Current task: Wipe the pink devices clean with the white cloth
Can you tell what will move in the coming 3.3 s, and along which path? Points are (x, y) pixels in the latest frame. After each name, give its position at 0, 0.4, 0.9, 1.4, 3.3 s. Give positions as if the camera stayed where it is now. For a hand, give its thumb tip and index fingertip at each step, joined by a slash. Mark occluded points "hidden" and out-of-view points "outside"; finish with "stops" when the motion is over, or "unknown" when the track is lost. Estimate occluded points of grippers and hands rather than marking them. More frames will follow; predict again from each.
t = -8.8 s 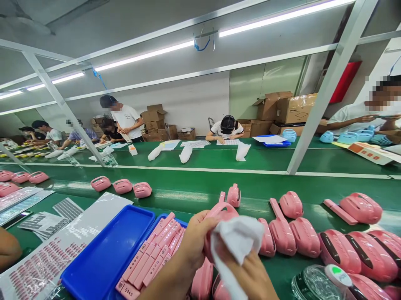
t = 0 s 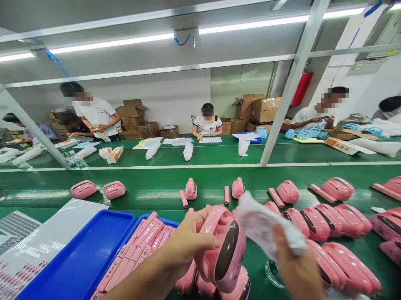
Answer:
white cloth: hidden (245, 237) (238, 243) (265, 257) (239, 257)
rounded pink speaker: (221, 248) (220, 247) (214, 248) (224, 251) (216, 229)
left hand: (222, 249)/(229, 215) (216, 252)/(229, 217) (216, 257)/(229, 226) (212, 256)/(225, 207) (197, 204)/(208, 199)

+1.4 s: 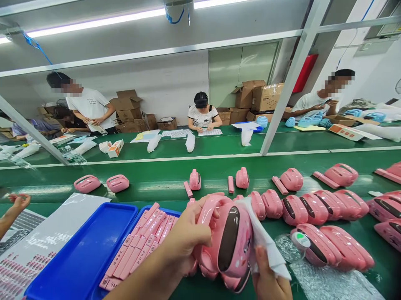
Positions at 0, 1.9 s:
white cloth: (264, 242) (240, 244)
rounded pink speaker: (226, 240) (216, 217)
left hand: (213, 245)/(225, 196) (196, 195)/(208, 189)
right hand: (256, 246)/(245, 232) (225, 261)/(232, 241)

